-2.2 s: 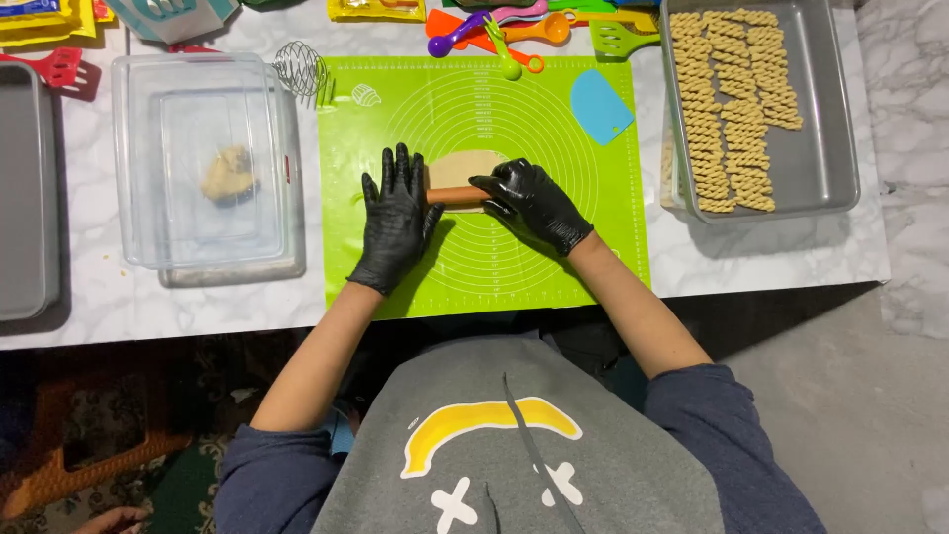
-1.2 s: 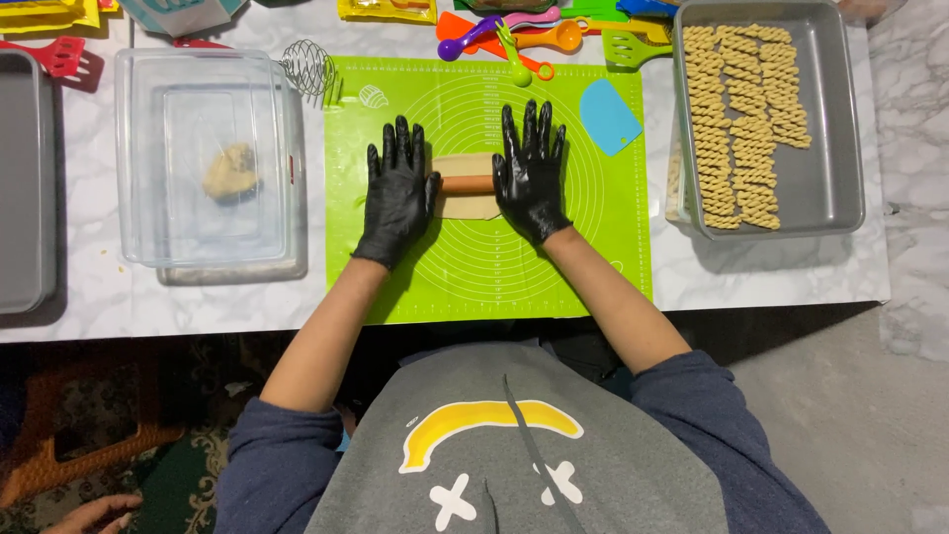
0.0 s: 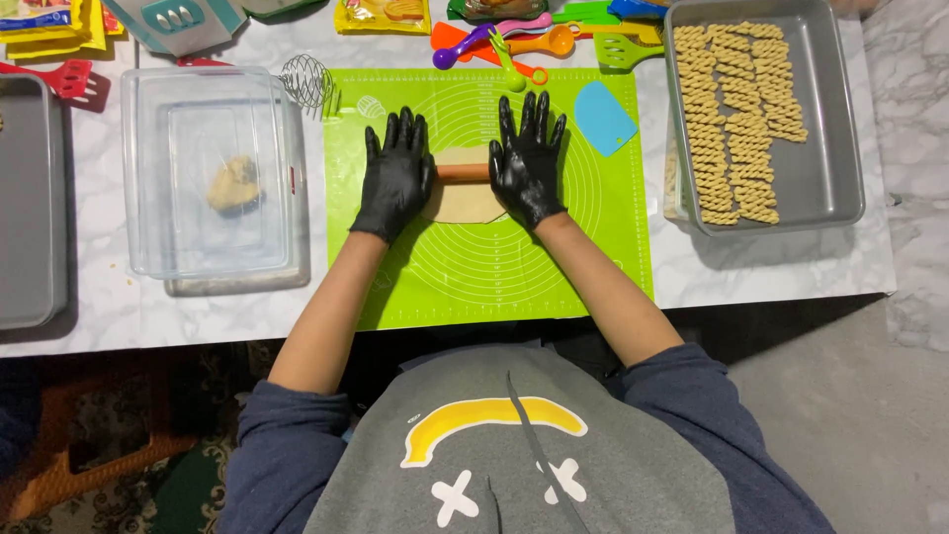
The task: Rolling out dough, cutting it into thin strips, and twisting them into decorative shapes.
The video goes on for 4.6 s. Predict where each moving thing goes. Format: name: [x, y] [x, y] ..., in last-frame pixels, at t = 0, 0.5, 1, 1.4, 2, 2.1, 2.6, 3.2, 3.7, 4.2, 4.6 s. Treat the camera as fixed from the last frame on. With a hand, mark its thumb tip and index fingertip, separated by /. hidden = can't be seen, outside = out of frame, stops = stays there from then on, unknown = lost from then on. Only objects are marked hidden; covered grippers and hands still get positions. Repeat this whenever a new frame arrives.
wooden rolling pin: [463, 174] [469, 196] [474, 228] [470, 201] [475, 249] [475, 257] [476, 206] [471, 188] [465, 171] [466, 189] [466, 187]
left hand: [430, 160]/[424, 118] [440, 148]/[419, 102] [437, 219]/[427, 174] [431, 157]/[412, 114] [448, 255]/[431, 209] [441, 268]/[434, 227] [456, 205]/[441, 159] [446, 171]/[428, 128] [439, 133]/[421, 91] [442, 184]/[426, 142] [440, 167]/[427, 125]
right hand: [495, 143]/[503, 98] [494, 141]/[506, 90] [503, 206]/[505, 159] [504, 146]/[516, 97] [501, 248]/[506, 198] [504, 260]/[499, 227] [501, 196]/[507, 150] [495, 170]/[501, 128] [488, 132]/[502, 83] [492, 183]/[504, 137] [494, 171]/[504, 122]

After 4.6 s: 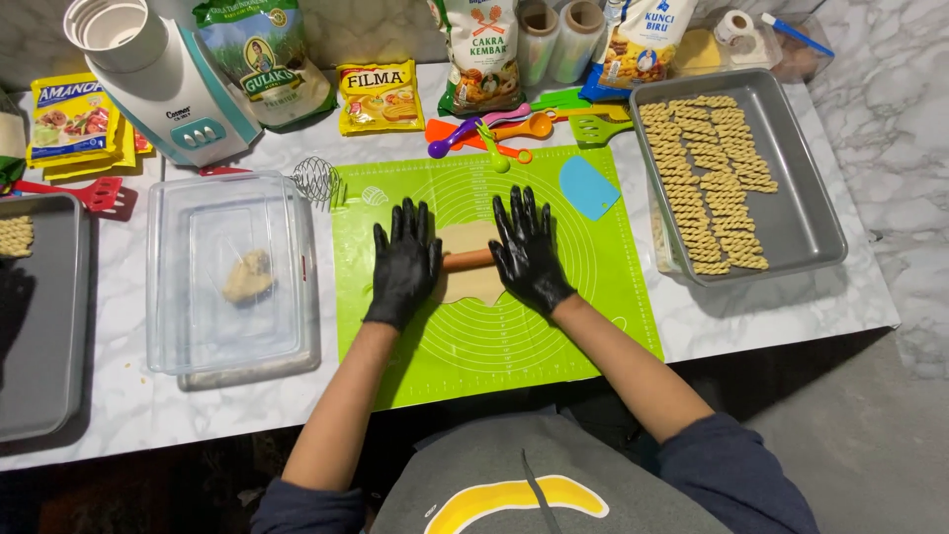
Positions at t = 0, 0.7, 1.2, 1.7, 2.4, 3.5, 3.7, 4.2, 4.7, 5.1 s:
wooden rolling pin: [467, 260] [469, 273] [464, 299] [569, 234] [584, 219] [584, 219] [584, 219] [584, 219] [584, 219] [557, 215]
left hand: [441, 243]/[426, 206] [442, 277]/[425, 237] [416, 292]/[418, 268] [453, 256]/[418, 214] [438, 235]/[433, 234] [462, 281]/[461, 271] [449, 259]/[444, 249] [437, 242]/[419, 224] [473, 285]/[451, 246] [418, 278]/[409, 241]
right hand: [491, 242]/[496, 198] [499, 277]/[497, 234] [506, 302]/[501, 282] [596, 259]/[601, 248] [473, 229]/[478, 222] [473, 239]/[472, 238] [503, 230]/[498, 229] [491, 261]/[502, 229] [489, 249]/[484, 209] [561, 226]/[564, 204]

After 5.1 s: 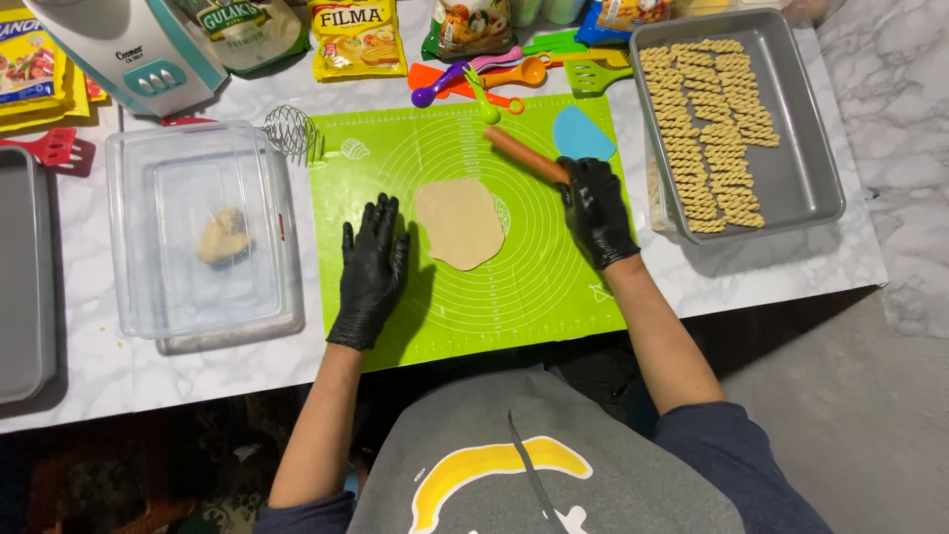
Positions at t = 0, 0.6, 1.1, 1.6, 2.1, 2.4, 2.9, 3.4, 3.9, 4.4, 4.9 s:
wooden rolling pin: [552, 172] [454, 215] [450, 196] [455, 240] [455, 266] [456, 261] [465, 272] [464, 237] [485, 282] [464, 226] [475, 284]
left hand: [407, 240]/[396, 201] [425, 201]/[402, 164] [411, 164]/[395, 124] [429, 236]/[408, 203] [433, 282]/[411, 244] [432, 265]/[410, 228] [437, 288]/[417, 245] [427, 210]/[406, 169] [457, 300]/[439, 257] [427, 179]/[400, 140] [447, 305]/[430, 262]
right hand: [555, 184]/[559, 161] [475, 170]/[477, 127] [465, 136]/[479, 95] [483, 230]/[486, 190] [496, 268]/[488, 227] [496, 255]/[485, 215] [503, 272]/[499, 228] [484, 189]/[485, 146] [518, 284]/[518, 240] [487, 169]/[501, 122] [507, 292]/[510, 250]

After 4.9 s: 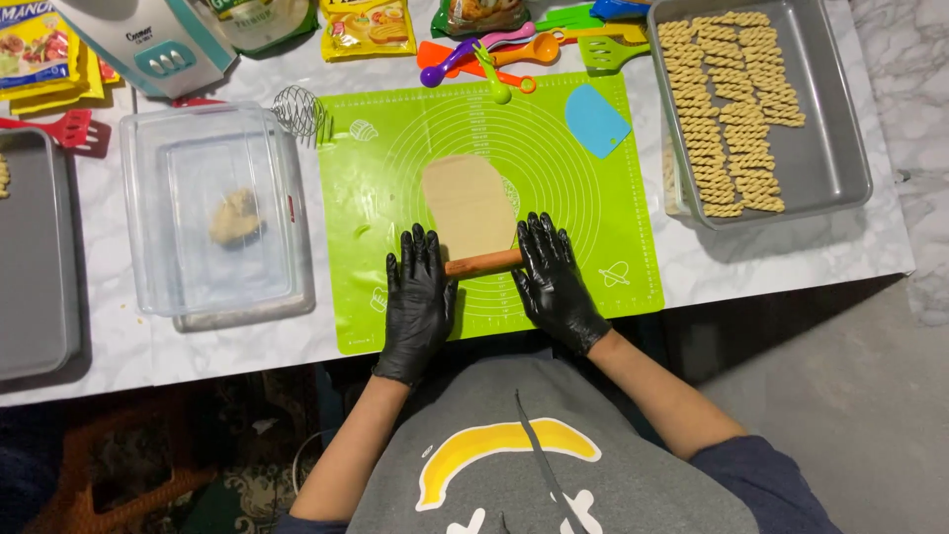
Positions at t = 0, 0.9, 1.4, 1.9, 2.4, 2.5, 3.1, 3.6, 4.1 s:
wooden rolling pin: [480, 263] [592, 192] [593, 183] [593, 183] [593, 183] [593, 183] [591, 177] [469, 227] [458, 172]
flat sheet of dough: [470, 209] [473, 216] [475, 233] [475, 233] [452, 214] stops
left hand: [453, 283]/[437, 240] [443, 166]/[438, 167] [478, 183]/[464, 179] [478, 242]/[471, 225] [415, 200]/[393, 184] [408, 208]/[382, 184] [406, 225]/[390, 187] [451, 235]/[431, 187] [415, 123]/[390, 79]
right hand: [513, 271]/[516, 228] [606, 214]/[617, 201] [467, 208]/[470, 158] [464, 195]/[459, 188] [510, 189]/[518, 162] [510, 203]/[511, 173] [593, 191]/[602, 172] [494, 202]/[494, 157] [488, 81]/[500, 40]

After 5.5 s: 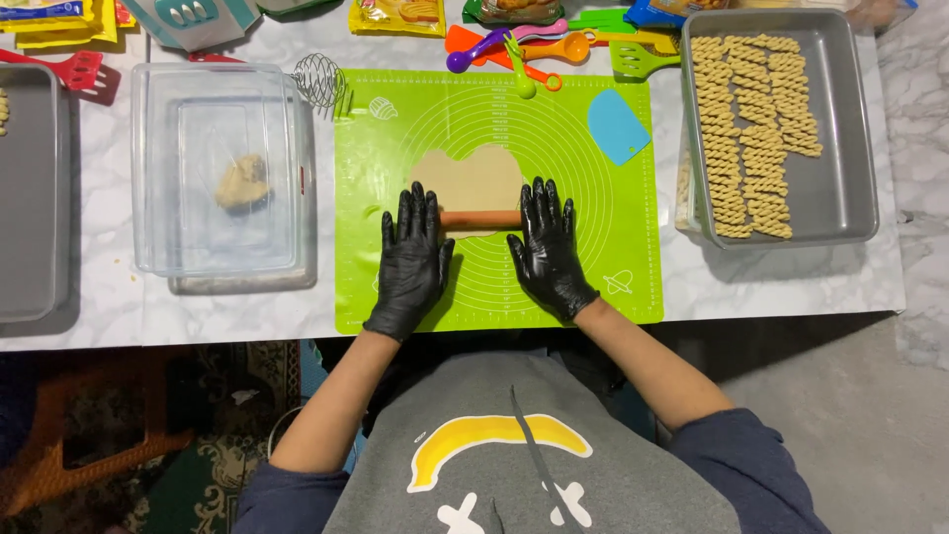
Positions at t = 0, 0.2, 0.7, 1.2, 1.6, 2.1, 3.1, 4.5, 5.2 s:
wooden rolling pin: [477, 220] [476, 194] [474, 240] [554, 193] [598, 140] [622, 114] stops
blue dough scraper: [618, 126] [618, 126] [618, 126] [618, 126] [618, 126] [617, 127] [400, 158] [612, 159] [540, 177]
left hand: [452, 243]/[434, 197] [446, 180]/[432, 138] [446, 282]/[436, 235] [419, 248]/[407, 205] [454, 206]/[449, 169] [416, 197]/[414, 169] [419, 200]/[416, 179] [506, 166]/[509, 142] [336, 144]/[353, 116]
right hand: [509, 237]/[522, 191] [505, 177]/[513, 132] [506, 268]/[513, 226] [575, 220]/[578, 204] [626, 131]/[644, 114] [593, 143]/[647, 109] [392, 149]/[396, 142] [608, 163]/[623, 147] [539, 186]/[554, 154]

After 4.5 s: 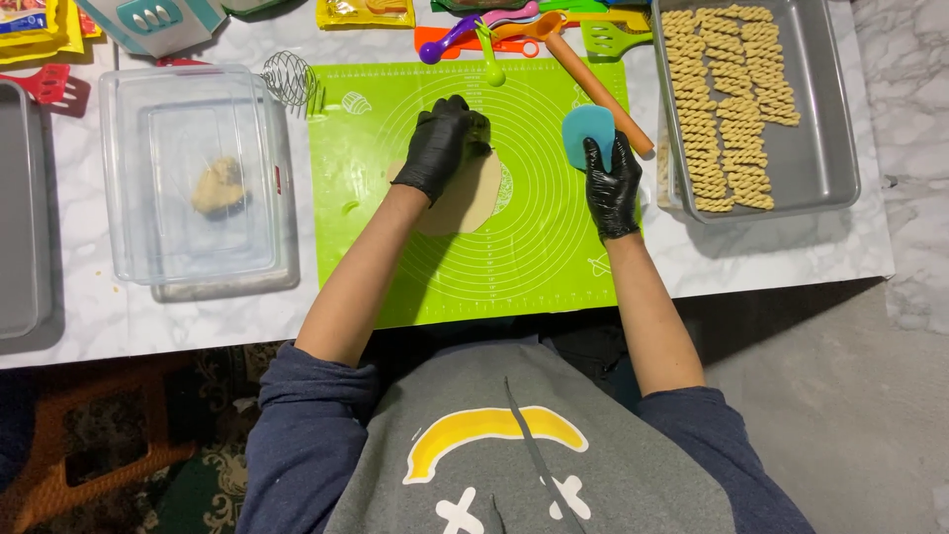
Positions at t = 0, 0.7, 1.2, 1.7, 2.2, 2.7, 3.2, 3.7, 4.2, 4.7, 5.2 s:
blue dough scraper: [589, 138] [515, 160] [459, 177] [424, 213] [480, 210] [556, 174] [567, 169] stops
thin dough trimming: hidden hidden hidden hidden [440, 227] [472, 225] [397, 175] [294, 106] [306, 129] stops
left hand: [485, 152]/[486, 128] [311, 140]/[326, 110] [424, 219]/[400, 173] [397, 254]/[375, 218] [383, 251]/[356, 219] [475, 234]/[472, 226] [461, 221]/[454, 225] [299, 106]/[289, 91] [402, 172]/[401, 164] [401, 158]/[395, 160] [401, 171]/[392, 168]
right hand: [586, 143]/[600, 126] [516, 169]/[530, 136] [460, 177]/[475, 153] [441, 219]/[431, 200] [488, 208]/[498, 205] [550, 176]/[574, 150] [478, 168]/[483, 144] [477, 164]/[483, 150] [486, 155]/[486, 142] [462, 160]/[469, 144] [479, 153]/[477, 142]

